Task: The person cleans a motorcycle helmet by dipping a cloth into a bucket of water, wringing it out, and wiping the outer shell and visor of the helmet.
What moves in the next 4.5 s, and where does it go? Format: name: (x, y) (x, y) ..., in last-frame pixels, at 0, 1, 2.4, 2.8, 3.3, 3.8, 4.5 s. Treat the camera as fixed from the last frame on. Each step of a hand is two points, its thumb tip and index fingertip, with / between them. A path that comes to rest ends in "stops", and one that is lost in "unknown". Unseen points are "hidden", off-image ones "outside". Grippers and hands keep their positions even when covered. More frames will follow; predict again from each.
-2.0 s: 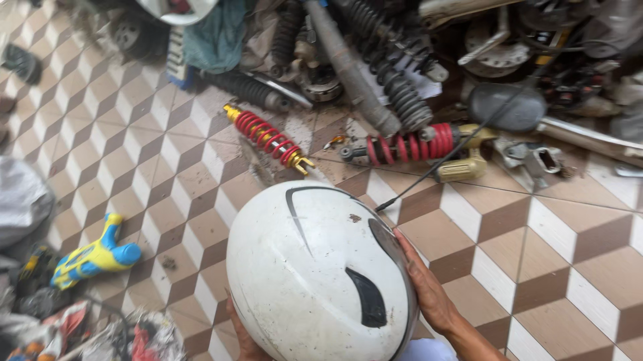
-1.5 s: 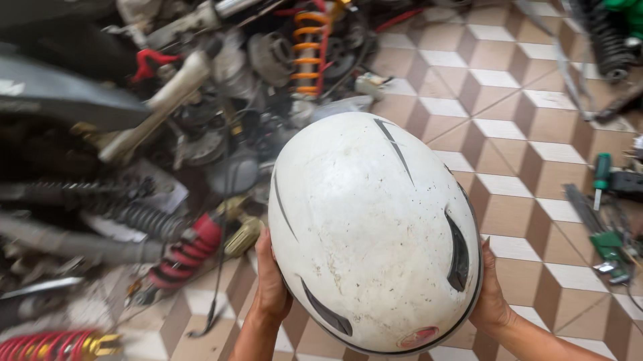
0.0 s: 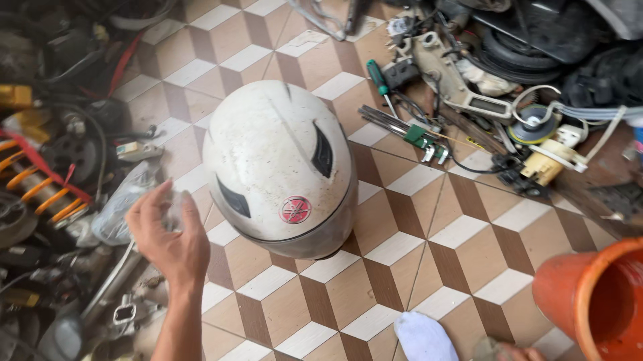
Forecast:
grey-beige cloth: (486, 350) (553, 261) (506, 260) (564, 267) (515, 270) (527, 289) (604, 335)
left hand: (185, 198)/(169, 184) (475, 336)/(500, 313) outside outside outside outside/(567, 348) (568, 259)/(565, 278)
right hand: (528, 344)/(533, 336) (525, 293)/(529, 259) (483, 264)/(485, 255) (563, 275)/(564, 265) (499, 284)/(497, 257) (531, 288)/(536, 255) outside

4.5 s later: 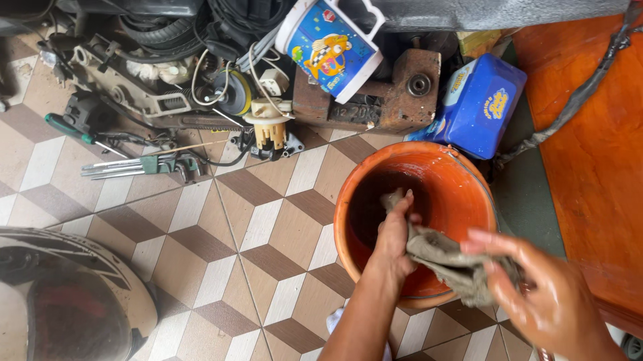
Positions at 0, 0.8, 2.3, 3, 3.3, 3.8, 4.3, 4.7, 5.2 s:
grey-beige cloth: (450, 259) (417, 248) (406, 223) (425, 257) (416, 234) (423, 251) (427, 267) (438, 256) (458, 261)
left hand: (406, 192)/(420, 203) (424, 233)/(436, 241) (404, 224)/(403, 256) (412, 249)/(417, 273) (417, 231)/(411, 257) (427, 231)/(408, 248) (422, 227)/(403, 242) (416, 240)/(417, 271) (434, 242)/(456, 276)
right hand: (487, 265)/(472, 229) (429, 204)/(406, 195) (402, 206)/(399, 206) (430, 252)/(421, 220) (425, 222)/(413, 227) (416, 229)/(415, 250) (415, 227)/(414, 249) (450, 277)/(445, 219) (478, 252)/(470, 230)

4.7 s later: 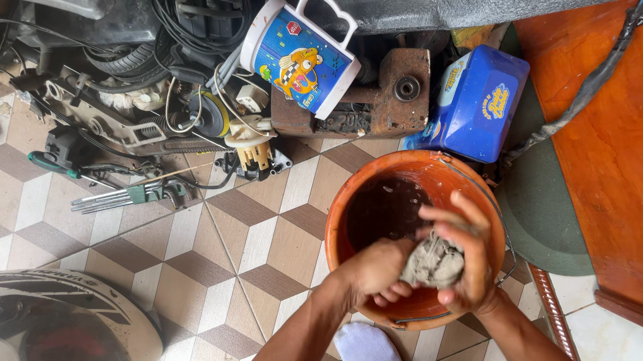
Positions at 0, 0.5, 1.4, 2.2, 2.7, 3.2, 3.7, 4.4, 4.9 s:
grey-beige cloth: (434, 263) (455, 269) (408, 233) (401, 276) (329, 320) hidden outside outside outside
left hand: (412, 243)/(414, 277) (429, 248)/(453, 286) (411, 223)/(393, 242) (386, 354)/(382, 314) outside outside outside unknown
right hand: (444, 293)/(439, 225) (476, 260)/(467, 235) (416, 205)/(407, 229) (455, 228)/(443, 219) (407, 262)/(372, 236) unknown

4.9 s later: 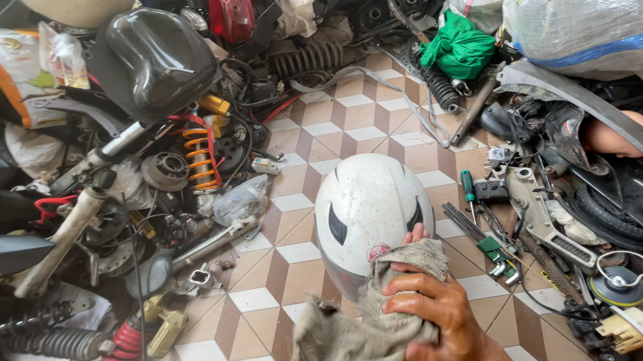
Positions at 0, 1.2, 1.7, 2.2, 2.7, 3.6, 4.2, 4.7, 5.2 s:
white motorcycle helmet: (374, 223) (374, 223) (374, 223) (374, 223) (374, 223) (374, 223) (378, 207) (374, 216) (369, 207)
grey-beige cloth: (377, 311) (423, 278) (469, 282) (449, 289) (427, 299) (448, 220) (345, 225) (362, 179) (443, 204)
left hand: (459, 310)/(456, 270) (464, 291)/(464, 270) (490, 303)/(490, 284) (463, 306)/(463, 293) (422, 321)/(432, 277) (349, 224)/(322, 198) (364, 236)/(334, 205) (335, 227)/(325, 205) (339, 215)/(326, 190)
right hand: (405, 320)/(397, 302) (501, 282)/(495, 249) (510, 314)/(530, 262) (482, 299)/(482, 276) (466, 269)/(432, 265) (517, 194)/(451, 174) (362, 240)/(348, 216) (373, 171)/(365, 156) (463, 206)/(451, 188)

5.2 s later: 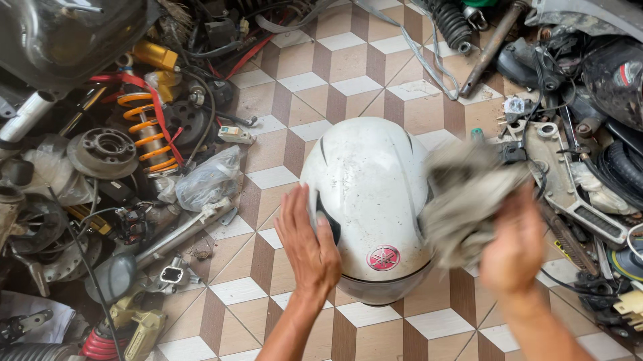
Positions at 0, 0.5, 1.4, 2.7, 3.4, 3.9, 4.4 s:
white motorcycle helmet: (368, 209) (377, 188) (396, 188) (395, 187) (399, 179) (401, 184) (397, 179)
grey-beige cloth: (470, 201) (391, 244) (408, 201) (391, 210) (384, 183) (386, 142) (375, 159)
left hand: (327, 217)/(309, 182) (354, 168)/(350, 140) (348, 171)/(345, 143) (348, 178)/(344, 151) (353, 176)/(345, 148) (347, 175)/(344, 146) (350, 176)/(344, 151)
right hand: (501, 203)/(483, 178) (393, 265)/(401, 240) (407, 216)/(421, 201) (398, 235)/(403, 207) (381, 223)/(384, 183) (384, 134)/(383, 120) (373, 162)/(368, 142)

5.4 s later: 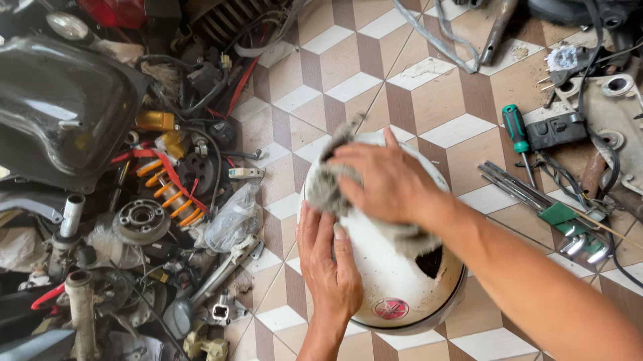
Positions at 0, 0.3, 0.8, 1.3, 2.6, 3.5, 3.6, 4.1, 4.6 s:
white motorcycle helmet: (385, 233) (381, 237) (383, 240) (383, 236) (385, 239) (371, 261) (368, 262) (367, 251) (368, 251)
grey-beige cloth: (347, 186) (400, 166) (428, 203) (424, 199) (388, 176) (445, 208) (414, 235) (412, 213) (425, 266)
left hand: (338, 233)/(331, 199) (335, 229)/(328, 194) (336, 231)/(329, 195) (335, 231)/(327, 196) (336, 231)/(328, 195) (313, 246)/(283, 218) (318, 235)/(295, 202) (324, 229)/(307, 200) (323, 229)/(306, 201)
right hand: (347, 176)/(338, 159) (392, 147)/(393, 147) (435, 219)/(423, 191) (426, 204)/(414, 181) (387, 171)/(376, 148) (451, 214)/(433, 210) (430, 288)/(429, 253) (402, 223)/(399, 197) (412, 300)/(414, 261)

